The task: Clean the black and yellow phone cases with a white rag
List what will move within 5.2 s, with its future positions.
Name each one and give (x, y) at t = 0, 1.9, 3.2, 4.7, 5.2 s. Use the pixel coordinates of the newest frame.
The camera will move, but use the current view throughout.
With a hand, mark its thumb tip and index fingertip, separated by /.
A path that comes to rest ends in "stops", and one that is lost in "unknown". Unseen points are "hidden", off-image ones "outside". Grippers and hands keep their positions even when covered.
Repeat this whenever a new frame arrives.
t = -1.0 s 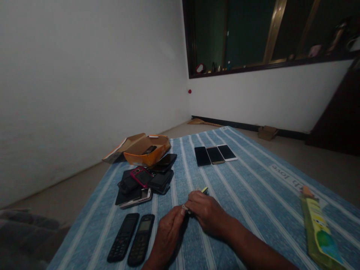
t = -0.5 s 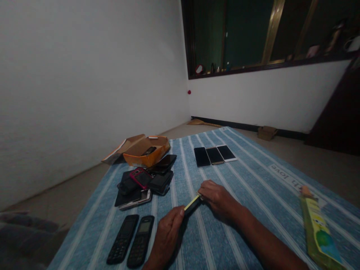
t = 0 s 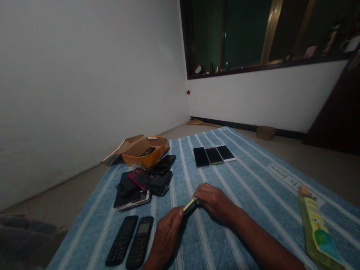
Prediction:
yellow and black phone: (192, 205) (190, 214) (191, 208) stops
small white rag: (197, 201) (190, 212) (203, 204) (204, 205) (194, 204)
left hand: (182, 211)/(188, 216) (190, 217)/(194, 214) (188, 216)/(192, 207) (186, 212)/(191, 204) (187, 210)/(191, 203)
right hand: (197, 199)/(196, 205) (193, 212)/(189, 217) (198, 203)/(195, 204) (198, 199)/(194, 202) (196, 206)/(192, 209)

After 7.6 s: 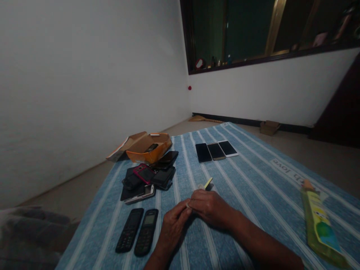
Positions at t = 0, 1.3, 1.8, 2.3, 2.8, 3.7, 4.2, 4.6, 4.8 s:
yellow and black phone: (201, 192) (202, 192) (198, 200) (202, 196) (198, 203) (203, 198) (199, 202) stops
small white rag: (195, 199) (195, 210) (201, 201) (194, 208) (202, 203) (195, 207) (208, 196) (209, 196) (203, 201)
right hand: (189, 210)/(192, 213) (192, 208)/(191, 213) (199, 200)/(201, 205) (193, 209)/(189, 209) (201, 202)/(201, 204) (195, 206)/(196, 208) (206, 195)/(207, 197) (208, 195)/(210, 199) (203, 200)/(205, 204)

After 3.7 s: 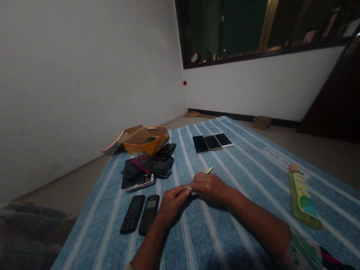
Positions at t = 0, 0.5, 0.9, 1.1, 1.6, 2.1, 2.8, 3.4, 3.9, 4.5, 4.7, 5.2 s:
small white rag: (193, 191) (205, 181) (206, 181) (200, 186) (201, 185) (206, 181) (203, 185) (201, 186) (206, 182) (205, 185) (210, 180) (212, 176)
left hand: (191, 191)/(194, 188) (192, 191)/(195, 187) (192, 192)/(195, 188) (193, 192)/(195, 188) (193, 192)/(195, 187) (193, 191)/(196, 187) (196, 191)/(197, 187) (197, 190)/(196, 185) (200, 191)/(199, 186) (200, 192)/(199, 186) (199, 191)/(197, 185) (196, 188)/(196, 184)
right hand: (193, 190)/(194, 192) (203, 180)/(204, 182) (205, 180)/(207, 183) (200, 185)/(202, 188) (200, 185)/(200, 188) (205, 179)/(206, 182) (202, 185)/(203, 187) (200, 186)/(202, 187) (205, 182)/(206, 183) (204, 185)/(204, 186) (209, 179)/(209, 181) (210, 175)/(208, 175)

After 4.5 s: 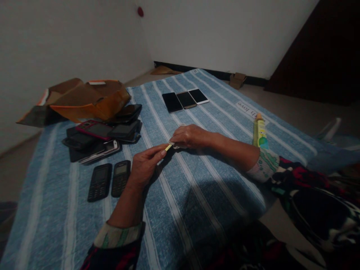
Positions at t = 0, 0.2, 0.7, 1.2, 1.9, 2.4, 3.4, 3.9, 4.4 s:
small white rag: (175, 146) (180, 140) (183, 136) (170, 145) (166, 141) (169, 153) (171, 149) (166, 157) (169, 152)
left hand: (169, 151)/(168, 147) (168, 151)/(167, 146) (165, 149)/(165, 146) (162, 148)/(163, 145) (162, 151)/(164, 148) (172, 161)/(171, 156) (170, 165)/(167, 149) (169, 165)/(163, 145) (169, 165)/(167, 148)
right hand: (175, 145)/(175, 146) (179, 139)/(180, 141) (181, 135)/(178, 136) (172, 143)/(173, 144) (161, 137)/(154, 137) (165, 151)/(168, 154) (171, 157)/(163, 153) (169, 162)/(158, 152) (169, 153)/(162, 149)

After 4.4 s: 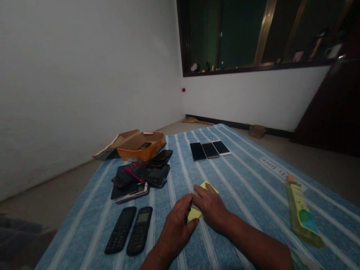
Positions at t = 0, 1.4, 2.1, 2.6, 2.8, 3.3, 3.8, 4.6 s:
small white rag: (195, 202) (188, 208) (190, 201) (190, 203) (191, 199) (190, 200) (193, 200) (187, 207)
left hand: (194, 219)/(194, 197) (190, 213)/(190, 196) (188, 211)/(192, 203) (189, 211)/(191, 203) (189, 215)/(189, 200) (191, 221)/(184, 196) stops
right hand: (194, 204)/(189, 197) (189, 209)/(184, 208) (195, 217)/(187, 205) (192, 211)/(186, 205) (193, 205)/(190, 203) (194, 207)/(191, 203) (196, 207)/(192, 202) (188, 212)/(183, 209)

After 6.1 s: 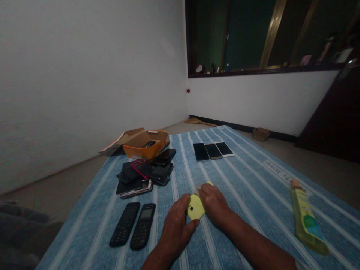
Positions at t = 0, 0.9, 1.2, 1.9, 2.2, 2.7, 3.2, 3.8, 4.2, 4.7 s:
small white rag: (199, 191) (197, 191) (192, 191) (195, 188) (197, 187) (191, 200) (196, 205) (192, 209) (192, 205) (201, 198)
right hand: (201, 196)/(198, 196) (197, 197)/(196, 198) (195, 196)/(194, 197) (186, 204)/(184, 199) (200, 189)/(199, 191) (193, 207)/(190, 204) (200, 212)/(193, 206) (192, 220)/(189, 216) (191, 219)/(185, 212) (187, 212)/(182, 205)

